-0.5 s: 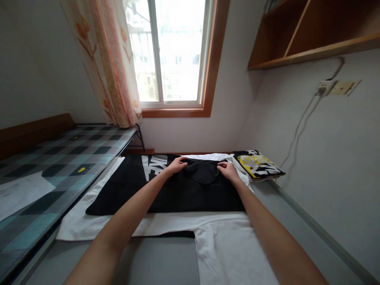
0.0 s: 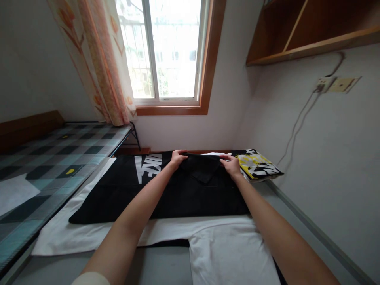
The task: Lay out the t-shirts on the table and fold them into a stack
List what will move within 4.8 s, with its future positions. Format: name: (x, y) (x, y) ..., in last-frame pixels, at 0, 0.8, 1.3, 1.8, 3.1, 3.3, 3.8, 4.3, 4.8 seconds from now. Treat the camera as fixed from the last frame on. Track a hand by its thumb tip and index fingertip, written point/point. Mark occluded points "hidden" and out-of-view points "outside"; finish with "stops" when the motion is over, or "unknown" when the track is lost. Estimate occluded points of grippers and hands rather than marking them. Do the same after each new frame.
black Nike t-shirt: (172, 188) (172, 189) (175, 189) (172, 190) (169, 193) stops
left hand: (188, 158)/(188, 151) (186, 154)/(186, 152) (159, 156)/(157, 157) (130, 158)/(133, 156) (89, 196)/(96, 195) (92, 193)/(95, 192) (159, 201)/(159, 195) (190, 188)/(191, 189) (190, 193)/(190, 194)
right hand: (220, 159)/(219, 156) (220, 155)/(218, 154) (217, 157)/(216, 154) (187, 155)/(187, 155) (229, 182)/(223, 179) (235, 178)/(230, 177) (235, 183)/(231, 180) (237, 181)/(234, 181) (230, 186)/(232, 187)

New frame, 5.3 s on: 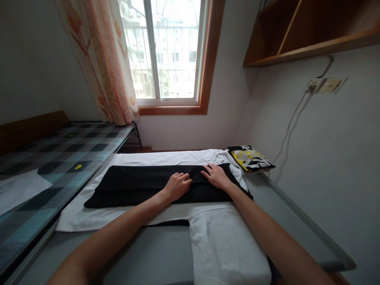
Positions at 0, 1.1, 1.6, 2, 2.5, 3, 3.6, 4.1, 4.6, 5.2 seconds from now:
left hand: (189, 184)/(190, 184) (228, 188)/(226, 183) (150, 176)/(152, 169) (119, 172)/(116, 167) (108, 172)/(108, 171) (108, 172)/(108, 171) (133, 183)/(136, 174) (137, 188)/(138, 188) stops
right hand: (202, 171)/(202, 166) (225, 160)/(222, 160) (205, 173)/(205, 166) (213, 172)/(213, 167) (204, 186)/(205, 181) (205, 181)/(206, 182) (214, 182)/(206, 171) (233, 171)/(223, 164) (228, 180)/(224, 178) (226, 179)/(223, 178)

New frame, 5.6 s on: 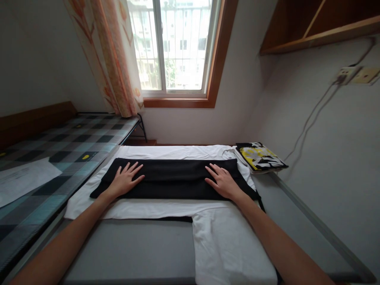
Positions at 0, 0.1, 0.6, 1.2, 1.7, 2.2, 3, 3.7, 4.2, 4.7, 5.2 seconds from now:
black Nike t-shirt: (175, 179) (175, 179) (174, 179) (175, 178) (175, 178) (175, 179) (189, 179) (189, 179) (190, 179) stops
left hand: (143, 176)/(143, 165) (143, 177)/(143, 165) (121, 167)/(115, 162) (116, 164)/(113, 165) (117, 170)/(109, 172) (116, 175)/(109, 176) (182, 182)/(178, 182) (169, 173)/(162, 178) (167, 172)/(162, 177) (170, 172)/(166, 177) (177, 175)/(171, 176)
right hand: (206, 179)/(206, 168) (206, 178)/(207, 167) (216, 174)/(219, 165) (216, 174)/(219, 166) (217, 174)/(219, 166) (217, 174)/(219, 166) (217, 174)/(218, 166) (217, 174)/(219, 167) (178, 182)/(176, 175) (175, 181)/(169, 178) (184, 175)/(178, 170)

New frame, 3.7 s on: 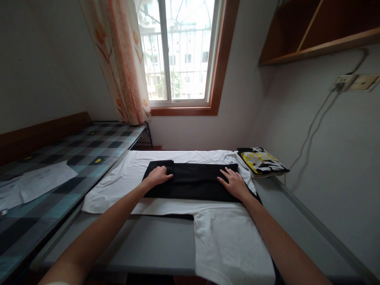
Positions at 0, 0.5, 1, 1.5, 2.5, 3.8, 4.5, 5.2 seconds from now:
left hand: (173, 175)/(166, 179) (171, 174)/(167, 179) (174, 174)/(170, 179) (180, 178)/(175, 178) (159, 160)/(160, 158) (157, 161)/(155, 165) (167, 168)/(164, 164) (179, 174)/(181, 171)
right hand: (219, 177)/(221, 170) (181, 183)/(179, 176) (179, 182)/(173, 179) (187, 177)/(181, 172) (171, 188)/(169, 178) unknown

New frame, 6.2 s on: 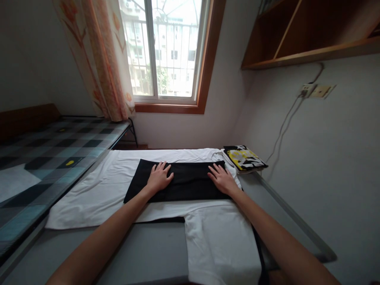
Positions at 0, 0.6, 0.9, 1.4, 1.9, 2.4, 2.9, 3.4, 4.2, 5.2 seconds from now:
black Nike t-shirt: (182, 180) (181, 181) (182, 181) (181, 180) (182, 180) (175, 180) (170, 181) stops
left hand: (173, 174)/(171, 166) (172, 174)/(171, 166) (173, 173)/(171, 166) (172, 173)/(171, 166) (174, 175)/(174, 167) (176, 164)/(181, 163) (183, 178)/(185, 168) (174, 171)/(175, 166) (167, 176)/(164, 175) (178, 178)/(175, 180)
right hand: (208, 174)/(208, 167) (215, 162)/(216, 160) (218, 162)/(221, 160) (218, 160)/(220, 160) unknown

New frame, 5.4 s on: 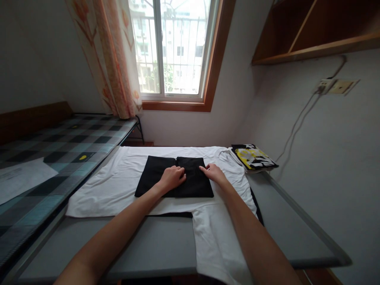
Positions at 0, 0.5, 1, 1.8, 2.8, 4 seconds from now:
black Nike t-shirt: (175, 177) (183, 174) (193, 173) (174, 175) (191, 173) (192, 172)
left hand: (185, 175)/(182, 177) (189, 175)/(183, 175) (179, 154)/(183, 161) (165, 158)/(164, 152) (178, 165)/(178, 161) (196, 184)/(196, 181)
right hand: (199, 167)/(204, 171) (204, 166)/(207, 162) (210, 156)/(210, 153) (182, 176)/(182, 170) (205, 159)/(205, 156) unknown

